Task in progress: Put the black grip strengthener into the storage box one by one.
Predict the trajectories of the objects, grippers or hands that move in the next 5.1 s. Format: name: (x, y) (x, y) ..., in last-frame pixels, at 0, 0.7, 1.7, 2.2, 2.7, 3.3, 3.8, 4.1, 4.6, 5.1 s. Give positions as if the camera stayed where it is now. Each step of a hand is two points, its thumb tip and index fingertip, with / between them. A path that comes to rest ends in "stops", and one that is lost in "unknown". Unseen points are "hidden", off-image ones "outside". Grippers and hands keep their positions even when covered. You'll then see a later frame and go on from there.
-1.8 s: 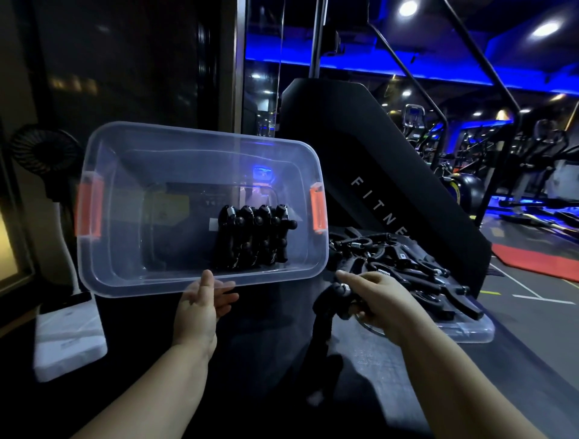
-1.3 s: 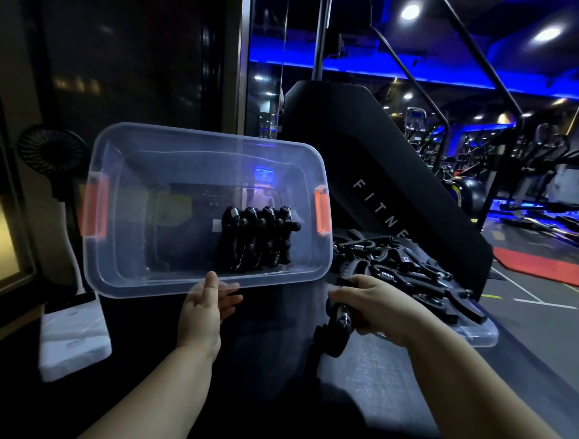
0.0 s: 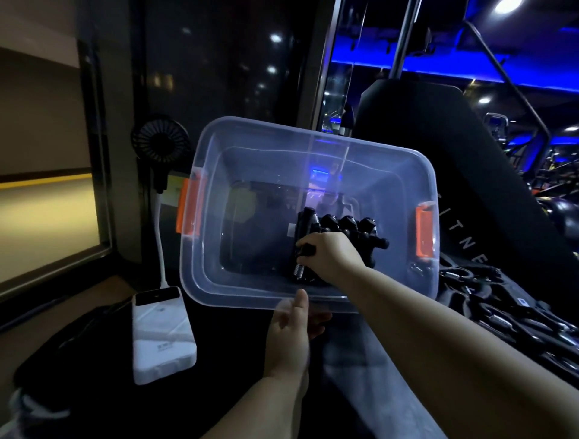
black grip strengthener: (306, 243) (301, 244) (295, 246) stops
black grip strengthener: hidden hidden hidden hidden hidden (518, 342) (523, 339) (517, 333) (515, 331) (509, 329)
right hand: (297, 258)/(296, 241) (294, 258)/(294, 241) (303, 258)/(304, 242) (361, 248)/(365, 258) (493, 302)/(494, 301) (516, 323)/(547, 348) (526, 320)/(535, 336) (518, 314)/(525, 333) (518, 310)/(524, 334) (537, 312)/(527, 327)

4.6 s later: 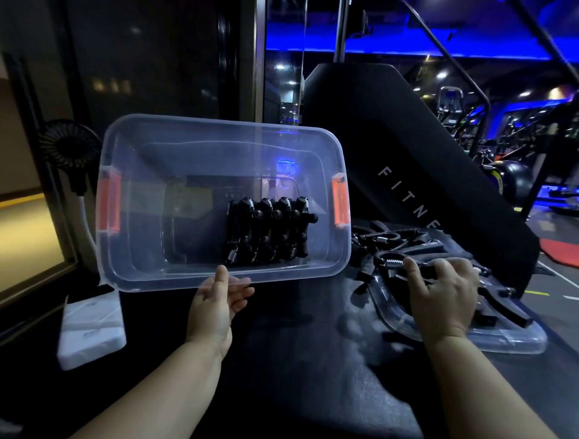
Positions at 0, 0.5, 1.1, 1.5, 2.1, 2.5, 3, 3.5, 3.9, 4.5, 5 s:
black grip strengthener: (413, 276) (401, 274) (371, 278) (372, 281) (332, 226) (244, 221) (223, 228) stops
right hand: (411, 257)/(422, 278) (418, 255)/(416, 270) (383, 257)/(397, 280) (375, 270)/(374, 263) (340, 218)/(341, 212) (246, 218)/(258, 221) (226, 225)/(234, 223) (221, 220)/(238, 204) (218, 226)/(222, 199) (218, 224)/(223, 197) (255, 212)/(267, 199)

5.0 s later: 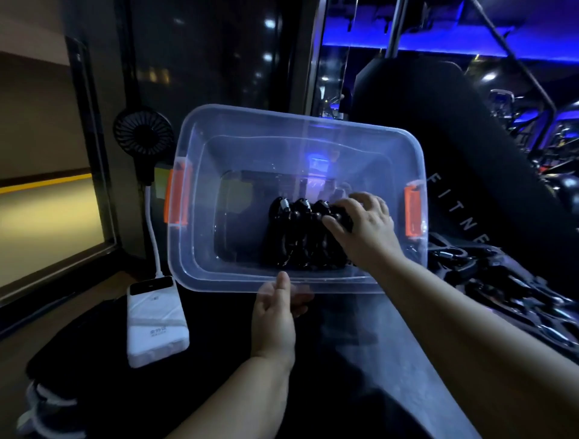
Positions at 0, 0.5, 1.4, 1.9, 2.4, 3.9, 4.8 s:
black grip strengthener: hidden hidden (490, 319) (475, 314) (464, 331) (440, 336) (435, 359)
right hand: (324, 216)/(335, 203) (456, 286)/(463, 276) (453, 306)/(495, 313) (434, 310)/(487, 287) (413, 335)/(440, 306) (437, 304)/(446, 306) (432, 360)/(423, 330)

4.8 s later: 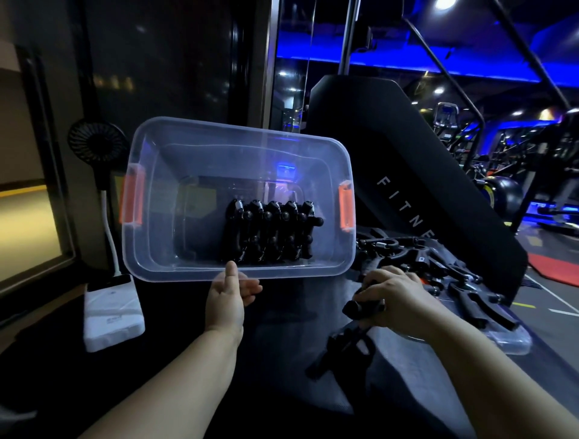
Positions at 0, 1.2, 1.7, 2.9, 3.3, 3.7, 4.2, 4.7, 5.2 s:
black grip strengthener: (356, 324) (326, 302) (291, 234) (222, 230) stops
left hand: (229, 261)/(245, 277) (229, 264)/(230, 273) (204, 266)/(215, 272) (204, 271)/(225, 272) (204, 271)/(218, 268) (204, 272)/(222, 271) (202, 270)/(221, 271) (201, 267)/(220, 269) (215, 263)/(218, 275)
right hand: (353, 325)/(349, 303) (337, 321)/(337, 302) (291, 253)/(293, 247) (212, 239)/(224, 227) (218, 243)/(232, 229) (219, 244)/(240, 235) (219, 240)/(246, 241) (269, 230)/(291, 244) (371, 244)/(372, 260)

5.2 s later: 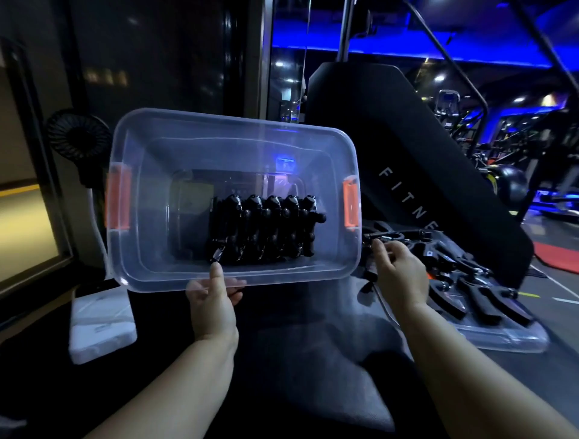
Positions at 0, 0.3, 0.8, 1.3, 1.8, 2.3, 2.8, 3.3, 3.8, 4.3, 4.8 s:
black grip strengthener: hidden hidden (430, 301) (430, 304) (419, 300) (405, 300) (387, 289) (365, 289) (348, 285) (285, 228) (226, 215)
left hand: (212, 263)/(215, 276) (211, 263)/(219, 274) (210, 263)/(218, 270) (210, 262)/(218, 273) (211, 263)/(219, 274) (210, 262)/(219, 275) (209, 263)/(217, 274) (214, 263)/(196, 277) (190, 256)/(158, 262) (146, 256)/(159, 267) (159, 271)/(170, 280)
right hand: (377, 240)/(379, 256) (397, 265)/(411, 266) (396, 282)/(421, 279) (401, 291)/(427, 288) (414, 282)/(429, 292) (403, 289)/(441, 290) (390, 286)/(401, 266) (375, 288)/(368, 270) (358, 282)/(345, 263) (304, 223)/(307, 191) (236, 210)/(239, 171)

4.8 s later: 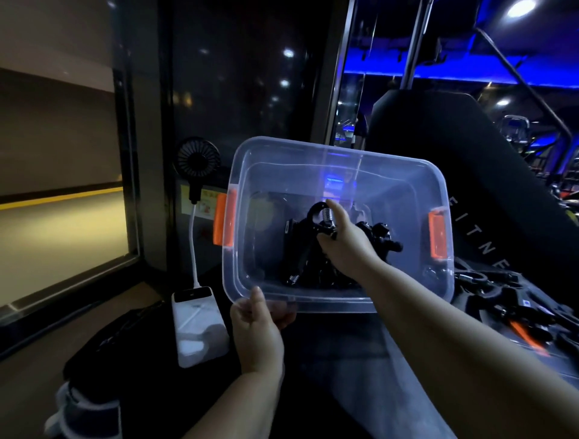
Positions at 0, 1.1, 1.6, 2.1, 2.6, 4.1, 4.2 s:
black grip strengthener: (313, 240) (286, 246) stops
black grip strengthener: hidden hidden hidden hidden (541, 310) (530, 316) (525, 315)
left hand: (253, 288)/(261, 298) (255, 290)/(266, 297) (255, 291)/(270, 299) (254, 289)/(268, 298) (252, 286)/(272, 301) stops
right hand: (322, 235)/(327, 198) (292, 238)/(300, 226) (290, 239)/(301, 234) (310, 239)/(319, 228) (431, 272)/(434, 293) (512, 328)/(546, 329) (507, 325)/(543, 327)

